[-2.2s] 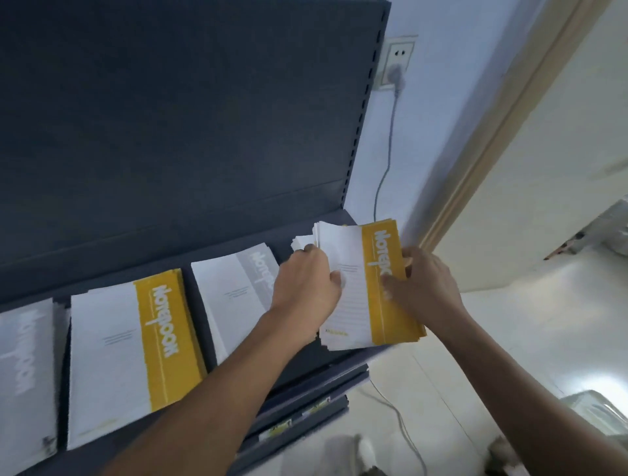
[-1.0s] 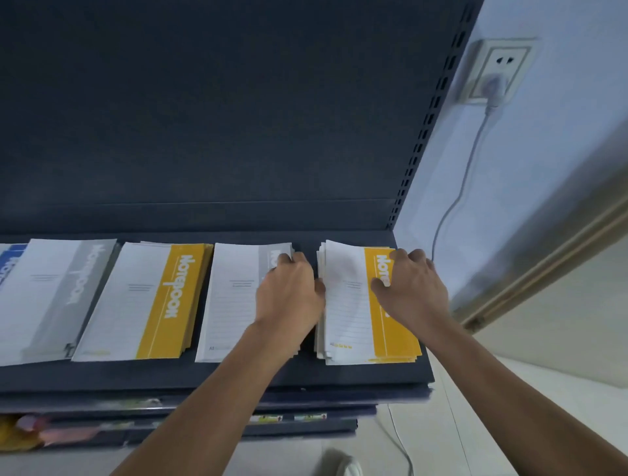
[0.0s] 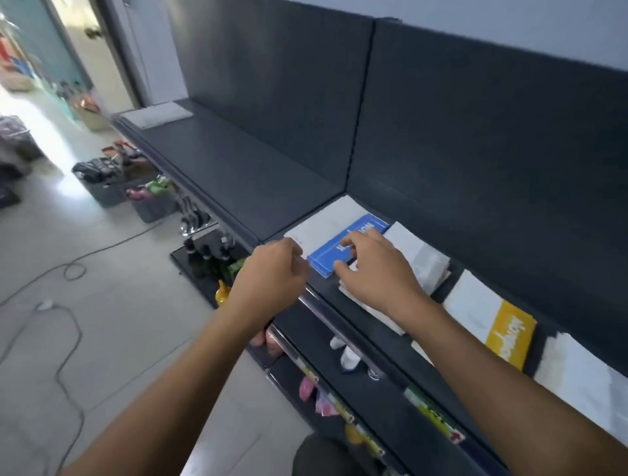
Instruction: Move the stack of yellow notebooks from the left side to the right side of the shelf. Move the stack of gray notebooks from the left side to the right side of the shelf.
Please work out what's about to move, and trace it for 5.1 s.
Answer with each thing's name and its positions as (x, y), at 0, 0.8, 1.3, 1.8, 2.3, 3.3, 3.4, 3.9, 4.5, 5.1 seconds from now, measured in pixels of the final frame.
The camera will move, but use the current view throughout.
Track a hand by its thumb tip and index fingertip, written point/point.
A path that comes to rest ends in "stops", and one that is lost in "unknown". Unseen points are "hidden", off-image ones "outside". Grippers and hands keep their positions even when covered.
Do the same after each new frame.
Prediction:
stack of gray notebooks: (157, 115) (157, 115) (157, 115) (157, 115) (157, 115) (153, 116) (152, 115) (154, 101) (157, 114) (175, 153)
left hand: (304, 259)/(300, 255) (130, 177)/(132, 178) (68, 137)/(71, 139) (62, 106)/(68, 110) (103, 92)/(110, 94) (146, 103)/(145, 102) (145, 101)/(144, 98) (144, 87)/(150, 85) (150, 93)/(156, 93) (172, 127)/(183, 128)
right hand: (339, 258)/(341, 243) (162, 176)/(168, 170) (103, 139)/(110, 136) (90, 112)/(99, 109) (120, 105)/(131, 105) (156, 112)/(155, 114) (156, 115)/(153, 114) (151, 100)/(157, 102) (154, 108)/(163, 114) (166, 155)/(168, 161)

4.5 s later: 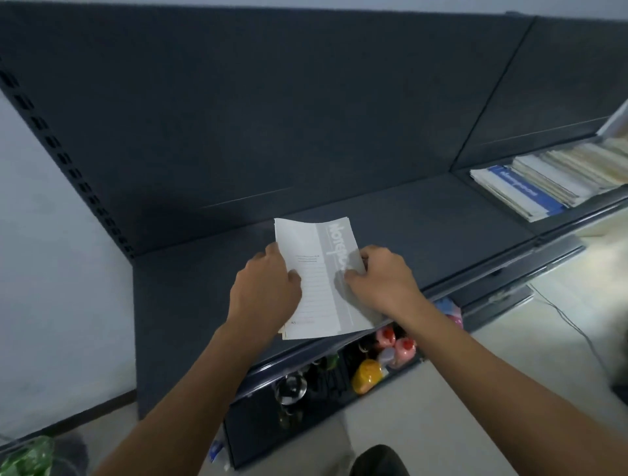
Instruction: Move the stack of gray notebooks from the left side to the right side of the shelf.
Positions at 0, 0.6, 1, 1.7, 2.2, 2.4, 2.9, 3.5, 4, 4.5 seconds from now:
stack of gray notebooks: (323, 279) (484, 257) (558, 242) (612, 215) outside outside (626, 175) (586, 166) (575, 174) (578, 173)
left hand: (287, 266)/(280, 258) (462, 238)/(454, 230) (545, 219)/(535, 213) (602, 191)/(588, 186) outside outside (607, 162)/(593, 160) (570, 161)/(562, 160) (557, 168)/(549, 169) (555, 161)/(541, 164)
right hand: (349, 267)/(354, 263) (516, 257)/(518, 261) (586, 245)/(592, 252) outside outside outside outside (591, 158)/(591, 156) (576, 165)/(571, 158) (576, 161)/(568, 153)

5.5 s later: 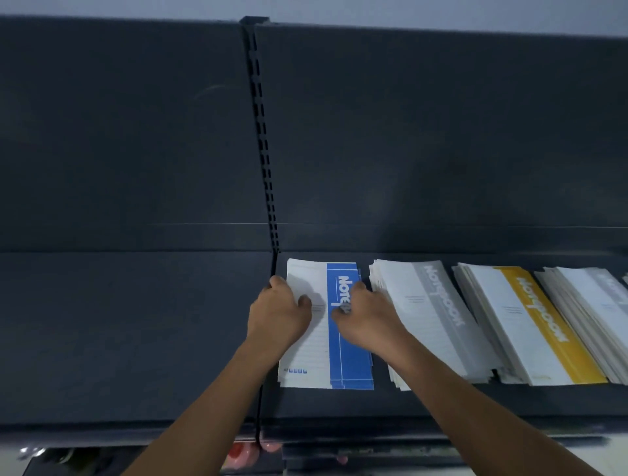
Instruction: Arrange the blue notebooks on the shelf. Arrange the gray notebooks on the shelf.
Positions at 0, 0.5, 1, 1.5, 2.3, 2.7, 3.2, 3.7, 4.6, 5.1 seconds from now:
stack of gray notebooks: (432, 320) (432, 320) (432, 320) (432, 320) (432, 320) (432, 320) (432, 320) (444, 324) (468, 278) (462, 282)
stack of blue notebooks: (325, 324) (329, 326) (327, 265) (325, 273) (323, 318) (321, 327) (313, 326) stops
left hand: (304, 293)/(287, 291) (301, 298)/(295, 295) (297, 265)/(295, 244) (308, 267)/(295, 233) (301, 300)/(287, 298) (295, 309)/(281, 308) (356, 278)/(344, 263) (408, 296)/(386, 287) (436, 282)/(417, 251) (432, 283)/(410, 247)
right hand: (337, 304)/(351, 300) (339, 300)/(351, 290) (354, 256)/(366, 234) (350, 274)/(362, 247) (350, 294)/(358, 299) (339, 300)/(352, 307) (420, 261)/(427, 255) (440, 292)/(452, 287) (461, 282)/(478, 250) (458, 287)/(473, 258)

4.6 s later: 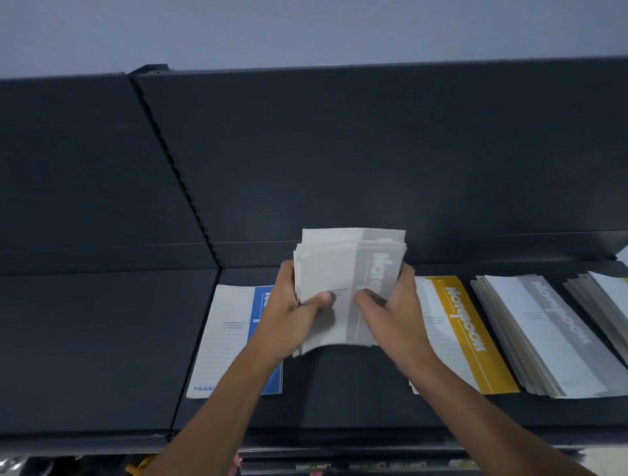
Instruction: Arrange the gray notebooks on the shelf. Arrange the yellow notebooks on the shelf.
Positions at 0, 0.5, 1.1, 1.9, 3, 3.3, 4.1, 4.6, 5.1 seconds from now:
stack of gray notebooks: (347, 291) (340, 295) (343, 292) (341, 303) (343, 332) stops
stack of yellow notebooks: (459, 334) (459, 334) (459, 334) (459, 334) (459, 334) (459, 334) (446, 336) (448, 327) (473, 307)
left hand: (331, 294)/(318, 266) (328, 295)/(312, 262) (327, 307)/(315, 256) (316, 278)/(307, 275) (320, 297)/(303, 288) (371, 277)/(355, 261) (429, 315)/(402, 305) (435, 306)/(427, 297) (457, 307)/(438, 273)
right hand: (359, 294)/(378, 262) (356, 299)/(365, 271) (357, 302)/(368, 267) (360, 277)/(370, 266) (354, 300)/(367, 292) (404, 276)/(417, 262) (462, 325)/(465, 318) (471, 324)/(471, 299) (494, 315)/(511, 285)

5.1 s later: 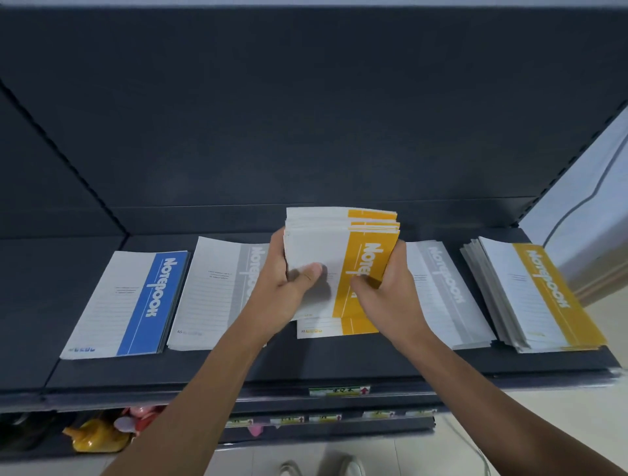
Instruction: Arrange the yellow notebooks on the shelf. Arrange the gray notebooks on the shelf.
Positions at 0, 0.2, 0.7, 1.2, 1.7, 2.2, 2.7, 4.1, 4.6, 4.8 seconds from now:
stack of yellow notebooks: (339, 267) (341, 270) (338, 274) (339, 288) (333, 288) (334, 262) (336, 263) (326, 294) stops
stack of gray notebooks: (444, 294) (444, 294) (444, 294) (444, 294) (444, 294) (444, 294) (444, 294) (444, 294) (426, 296) (427, 296)
left hand: (319, 267)/(306, 234) (327, 269)/(310, 233) (321, 252)/(303, 250) (324, 263)/(288, 266) (314, 265)/(306, 256) (324, 263)/(302, 225) (315, 263)/(303, 239) (346, 251)/(328, 228) (418, 279)/(389, 259) (419, 278)/(391, 264)
right hand: (355, 274)/(370, 245) (352, 282)/(367, 248) (364, 266)/(373, 248) (353, 277)/(359, 265) (350, 279)/(351, 272) (352, 266)/(365, 239) (357, 273)/(363, 250) (391, 254)/(404, 237) (448, 275)/(457, 267) (451, 275)/(458, 270)

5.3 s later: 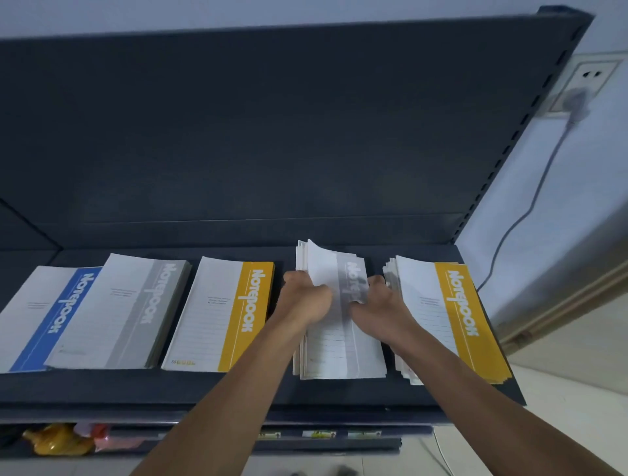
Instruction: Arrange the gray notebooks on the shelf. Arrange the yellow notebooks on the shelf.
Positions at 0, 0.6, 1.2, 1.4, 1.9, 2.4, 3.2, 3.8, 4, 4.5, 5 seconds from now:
stack of yellow notebooks: (447, 319) (447, 319) (447, 319) (447, 319) (447, 319) (447, 319) (442, 322) (464, 327) (459, 292) (467, 285) (469, 289)
stack of gray notebooks: (338, 312) (324, 282) (325, 285) (330, 294) (334, 313) (334, 316) (326, 315) stops
left hand: (324, 295)/(307, 282) (321, 282)/(298, 237) (316, 277)/(291, 253) (322, 269)/(290, 253) (323, 284)/(297, 284) (322, 280)/(291, 256) (432, 305)/(396, 265) (461, 298)/(440, 306) (451, 273)/(430, 261) (467, 288)/(426, 231) (474, 297)/(436, 244)
right hand: (357, 304)/(365, 286) (342, 292)/(365, 256) (353, 297)/(363, 268) (359, 288)/(362, 258) (360, 305)/(363, 301) (349, 299)/(361, 281) (463, 304)/(477, 298) (481, 310)/(494, 310) (484, 286)/(496, 268) (485, 297)/(520, 259) (488, 303)/(518, 261)

